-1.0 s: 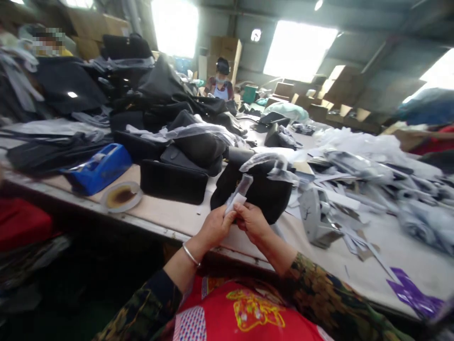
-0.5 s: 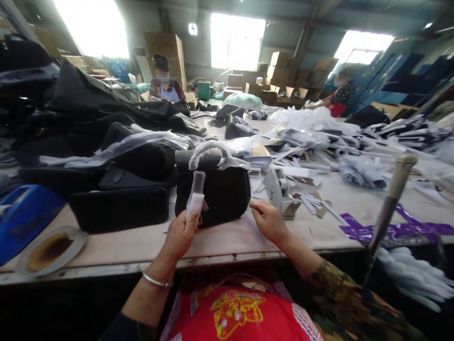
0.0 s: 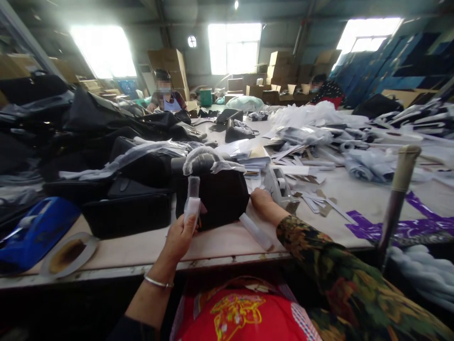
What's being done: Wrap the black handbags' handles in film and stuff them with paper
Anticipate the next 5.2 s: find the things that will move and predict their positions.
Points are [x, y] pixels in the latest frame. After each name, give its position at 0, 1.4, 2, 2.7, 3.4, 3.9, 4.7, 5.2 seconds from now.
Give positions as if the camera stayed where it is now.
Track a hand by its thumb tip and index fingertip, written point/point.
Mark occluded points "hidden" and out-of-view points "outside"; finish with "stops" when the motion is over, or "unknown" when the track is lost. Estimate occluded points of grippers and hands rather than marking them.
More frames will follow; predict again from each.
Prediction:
small brown cardboard piece: hidden [299, 193] [308, 181] [312, 186] [301, 178] [265, 169] [195, 214] [180, 214]
left hand: [194, 216]/[196, 225] [193, 213]/[193, 219] [194, 213]/[194, 219] [193, 213]/[193, 218] [194, 213]/[194, 218] [192, 210]/[196, 219] [179, 214]/[191, 223] [182, 219]/[191, 228]

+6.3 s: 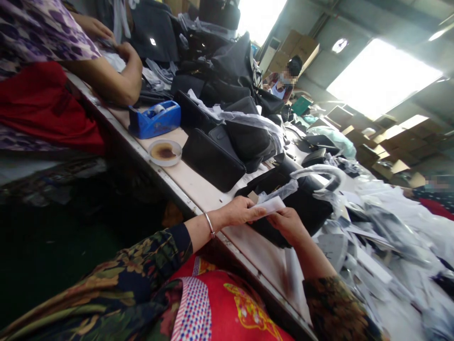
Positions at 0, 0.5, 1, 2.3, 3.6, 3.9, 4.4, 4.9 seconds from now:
film-wrapped strap with white paper band: [270, 205] [270, 200] [266, 202] [260, 200] [258, 200] stops
left hand: [270, 211]/[256, 221] [268, 204]/[257, 217] [270, 212]/[258, 221] [270, 216]/[267, 216] [270, 217]/[263, 220] stops
right hand: [264, 212]/[270, 221] [271, 226]/[272, 212] [267, 212]/[264, 216] [263, 211]/[259, 203] [263, 208]/[266, 215] [261, 211]/[261, 217] [262, 211]/[265, 218] [261, 222]/[257, 216]

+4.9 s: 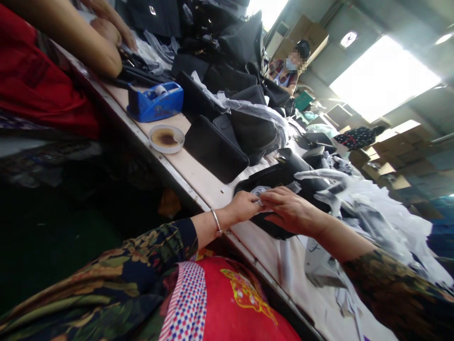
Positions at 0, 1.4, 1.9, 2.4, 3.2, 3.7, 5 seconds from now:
film-wrapped strap with white paper band: [260, 193] [274, 195] [274, 192] [275, 193] [275, 195] [275, 195] [269, 189]
left hand: [270, 207]/[263, 212] [276, 200]/[271, 204] [279, 203]/[268, 198] [276, 202]/[268, 196] [266, 203]/[267, 199] [265, 205]/[264, 201] [272, 197]/[267, 199]

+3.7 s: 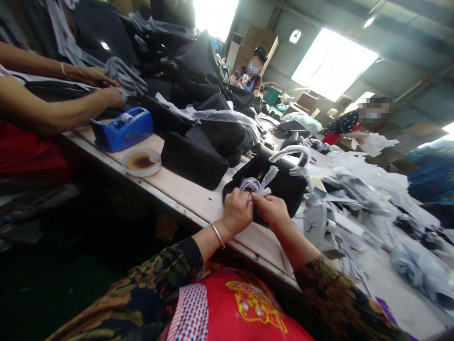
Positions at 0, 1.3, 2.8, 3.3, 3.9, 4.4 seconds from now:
black handbag: [272, 190] [272, 190] [272, 190] [267, 196] [256, 197] [256, 197]
film-wrapped strap with white paper band: [258, 189] [249, 185] [253, 187] [254, 187] [247, 185] [247, 185]
left hand: [251, 201]/[249, 197] [251, 192]/[250, 195] [253, 201]/[252, 190] [253, 204]/[250, 193] [219, 192]/[217, 187] [214, 196]/[208, 198]
right hand: [252, 194]/[257, 207] [249, 193]/[250, 200] [260, 197]/[254, 191] [255, 188]/[254, 192] [284, 208]/[285, 202] [303, 237]/[298, 232]

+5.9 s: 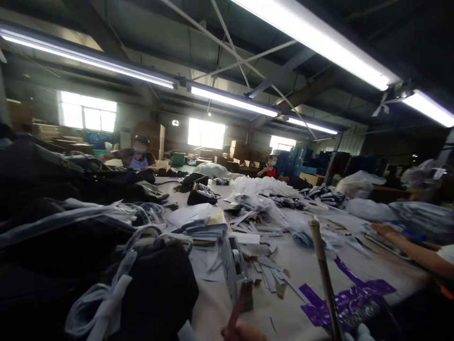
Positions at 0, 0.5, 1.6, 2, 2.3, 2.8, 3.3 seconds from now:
long film-wrapped strap: [177, 238] [177, 238] [176, 240] [152, 252] [140, 293] [138, 322] [143, 325]
narrow white paper strip: [253, 314] [267, 284] hidden hidden hidden hidden hidden

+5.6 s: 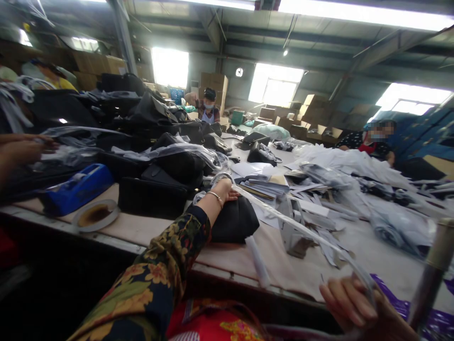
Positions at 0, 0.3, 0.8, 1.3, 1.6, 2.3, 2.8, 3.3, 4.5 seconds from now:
black handbag: [227, 218] [227, 218] [227, 218] [227, 218] [227, 218] [223, 216] [219, 219] [215, 222] [215, 222]
long film-wrapped strap: [294, 224] [296, 212] [299, 204] [284, 214] [289, 221] [324, 217] [262, 219] [247, 228] [235, 235]
left hand: [233, 174]/[235, 178] [235, 178]/[236, 176] [232, 190]/[231, 186] [233, 189]/[232, 185] [231, 190]/[229, 186] [235, 182]/[233, 180] [271, 183]/[275, 199] [242, 189]/[247, 204] [238, 191]/[243, 199]
right hand: [363, 285]/[359, 314] [363, 261]/[350, 269] [359, 238]/[345, 249] [364, 255]/[346, 263] [378, 267]/[351, 272] [340, 224]/[329, 231] [258, 221]/[257, 225] [244, 246]/[242, 251] [233, 246]/[230, 256]

